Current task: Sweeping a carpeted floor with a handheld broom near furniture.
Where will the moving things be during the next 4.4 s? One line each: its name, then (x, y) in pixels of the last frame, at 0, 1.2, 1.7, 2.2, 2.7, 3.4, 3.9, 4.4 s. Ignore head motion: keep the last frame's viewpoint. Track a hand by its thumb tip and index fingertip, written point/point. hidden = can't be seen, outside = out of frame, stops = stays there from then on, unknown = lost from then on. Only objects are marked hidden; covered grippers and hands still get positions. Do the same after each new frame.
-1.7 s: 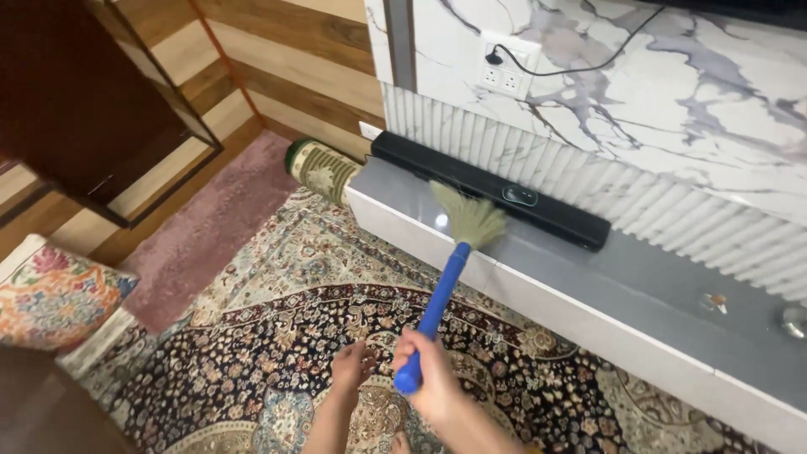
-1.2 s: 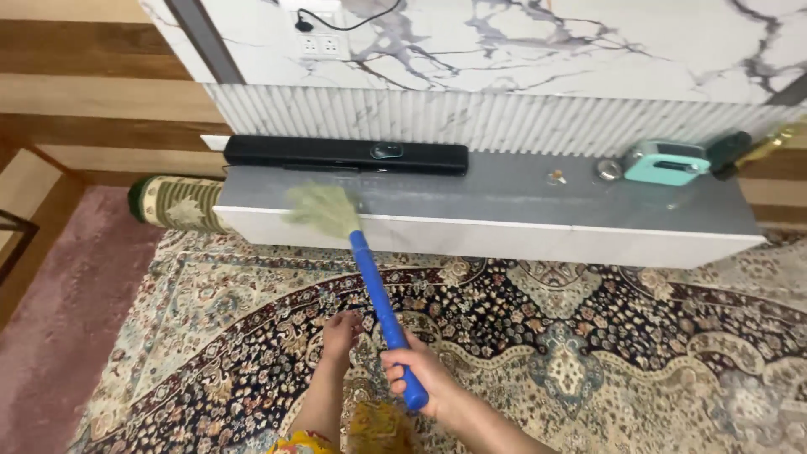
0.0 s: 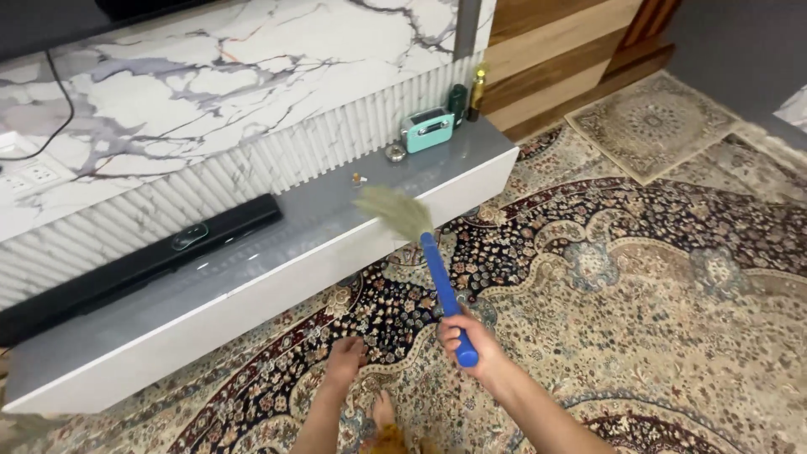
grass broom with blue handle: (436, 265) (480, 280) (454, 408) outside outside outside outside outside
left hand: (359, 342)/(361, 341) (374, 299)/(378, 300) (416, 327)/(420, 329) outside outside outside outside outside
right hand: (448, 321)/(453, 301) (419, 334)/(459, 324) outside outside outside outside outside outside

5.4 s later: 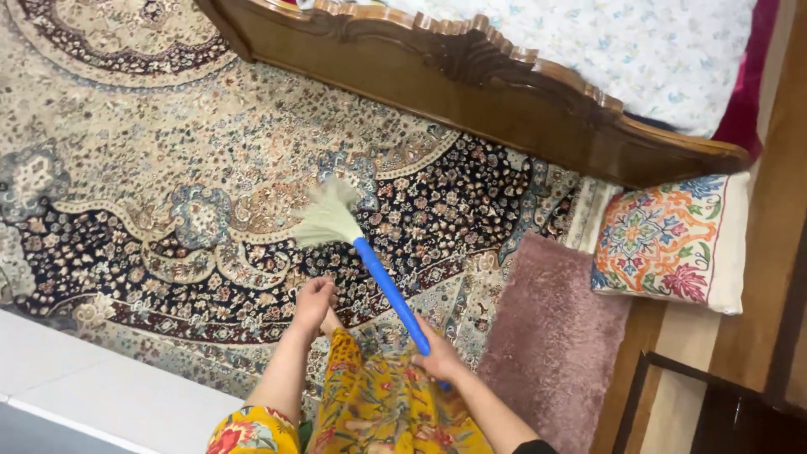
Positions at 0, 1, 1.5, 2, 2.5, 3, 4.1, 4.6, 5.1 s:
grass broom with blue handle: (376, 270) (341, 212) (543, 255) (279, 151) (417, 191) (227, 222) (192, 250) (319, 255) (62, 219)
left hand: (331, 284)/(334, 280) (255, 223)/(260, 221) (257, 198)/(263, 199) (237, 178)/(242, 178) (243, 175)/(248, 176) (157, 215)/(164, 215) (124, 225)/(115, 220) (118, 223)/(124, 219) (27, 220)/(37, 218)
right hand: (417, 363)/(421, 316) (371, 318)/(381, 272) (504, 275)/(506, 278) (322, 222)/(323, 194) (379, 283)/(410, 264) (230, 309)/(258, 279) (198, 343)/(228, 302) (269, 313)/(296, 302) (75, 306)/(115, 264)

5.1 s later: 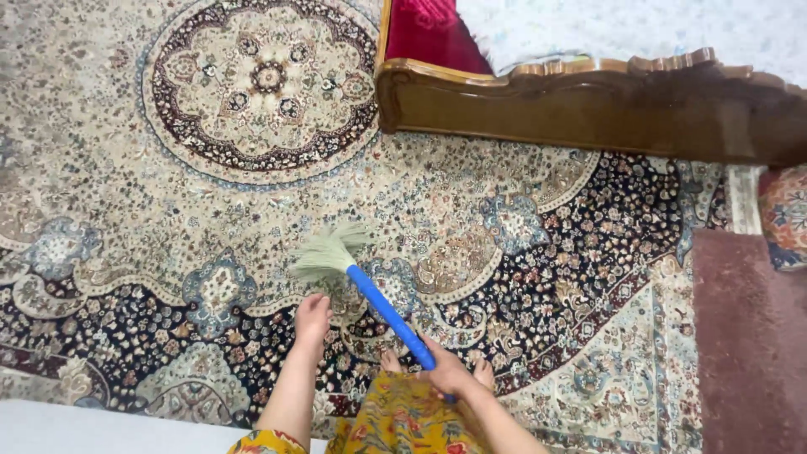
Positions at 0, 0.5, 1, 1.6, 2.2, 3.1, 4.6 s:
grass broom with blue handle: (372, 294) (555, 242) (458, 196) (404, 179) (302, 164) (346, 97) outside
left hand: (327, 299)/(323, 295) (342, 262)/(342, 260) (337, 231)/(335, 229) (308, 220)/(310, 218) (244, 218)/(246, 215) (229, 149)/(188, 157) (201, 43)/(200, 46)
right hand: (418, 379)/(425, 333) (533, 304)/(546, 294) (461, 253)/(468, 234) (409, 253)/(420, 226) (345, 247)/(347, 207) (358, 177)/(372, 146) (297, 62)/(312, 42)

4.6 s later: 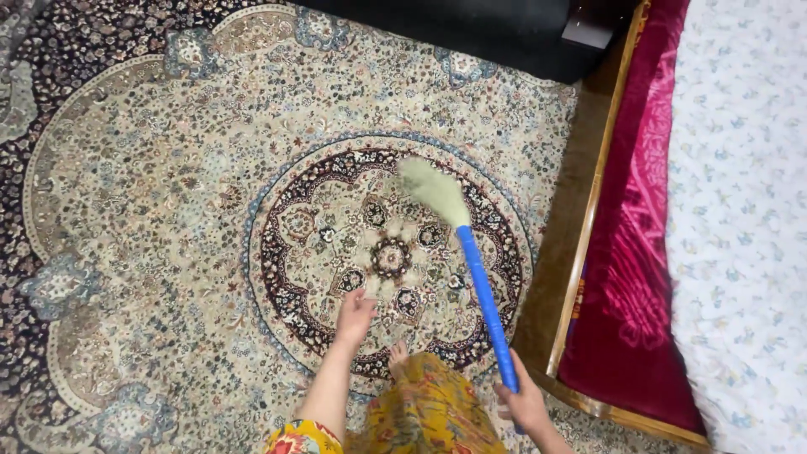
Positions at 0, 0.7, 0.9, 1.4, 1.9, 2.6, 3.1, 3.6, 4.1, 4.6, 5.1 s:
grass broom with blue handle: (477, 265) (403, 224) (485, 170) (452, 186) (476, 103) (334, 113) (431, 13) outside outside outside outside
left hand: (370, 300)/(363, 288) (370, 263)/(362, 258) (405, 232)/(400, 226) (390, 225)/(383, 222) (376, 154)/(372, 152) (318, 153)/(315, 153) (367, 86)/(366, 85) (390, 52)/(390, 52) (389, 30)/(386, 31) (371, 19)/(370, 21) outside
right hand: (492, 385)/(509, 347) (469, 305)/(468, 269) (521, 263)/(531, 229) (486, 247)/(491, 222) (517, 181)/(521, 155) (408, 176)/(397, 165) (475, 119)/(485, 100) (489, 71)/(497, 63) outside outside outside

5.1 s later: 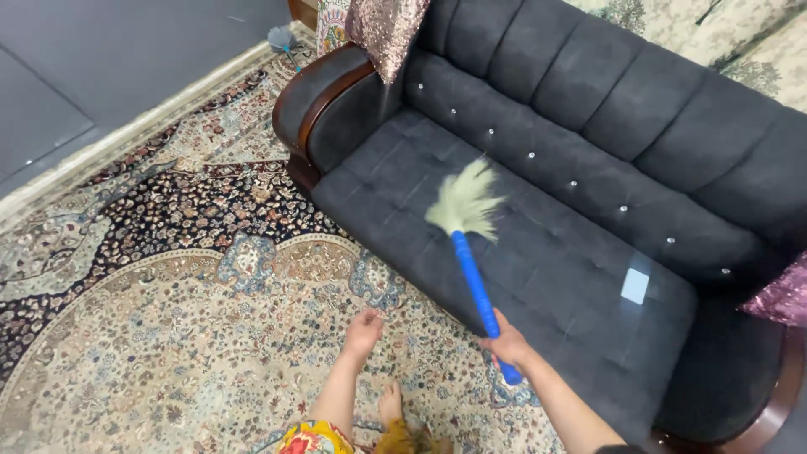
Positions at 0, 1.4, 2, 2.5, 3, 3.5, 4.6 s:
grass broom with blue handle: (468, 262) (436, 326) outside (353, 450) outside (318, 347) (322, 275)
left hand: (380, 317)/(381, 315) (380, 312)/(382, 308) (346, 423)/(346, 414) outside outside/(276, 453) (277, 411)/(280, 403) (185, 316)/(189, 312)
right hand: (481, 340)/(497, 305) (480, 419)/(483, 379) outside outside outside outside/(363, 420) (294, 334)/(327, 314)

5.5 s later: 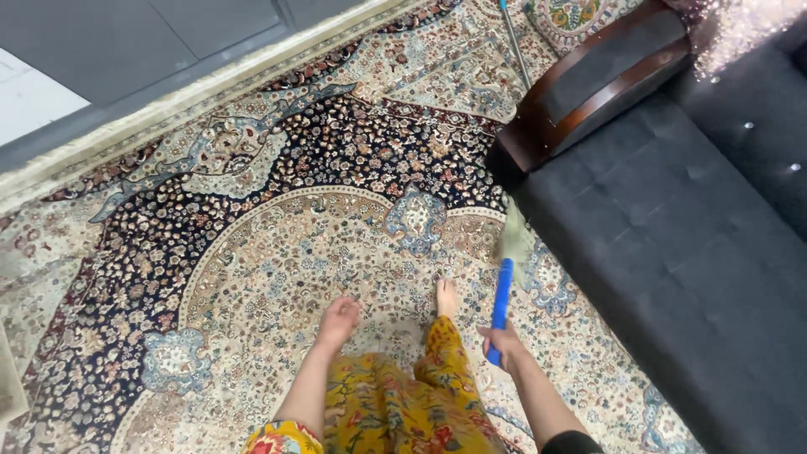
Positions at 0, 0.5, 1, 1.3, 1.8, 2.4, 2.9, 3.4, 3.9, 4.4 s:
grass broom with blue handle: (506, 277) (451, 204) (425, 170) (457, 102) (391, 99) (506, 40) outside outside (370, 22) (503, 33)
left hand: (356, 306)/(356, 299) (400, 244)/(400, 241) (377, 198)/(376, 196) (371, 158)/(372, 157) (332, 107)/(330, 111) (346, 50)/(345, 58) (394, 33)/(392, 39) (381, 41)/(378, 52) (375, 53)/(373, 59) (356, 90)/(357, 94)
right hand: (481, 324)/(501, 318) (494, 301)/(498, 267) (477, 227)/(472, 197) (477, 183)/(485, 155) (424, 150)/(430, 130) (473, 80)/(486, 79) (492, 17)/outside outside (443, 41)/(427, 22) (490, 84)/(502, 76)

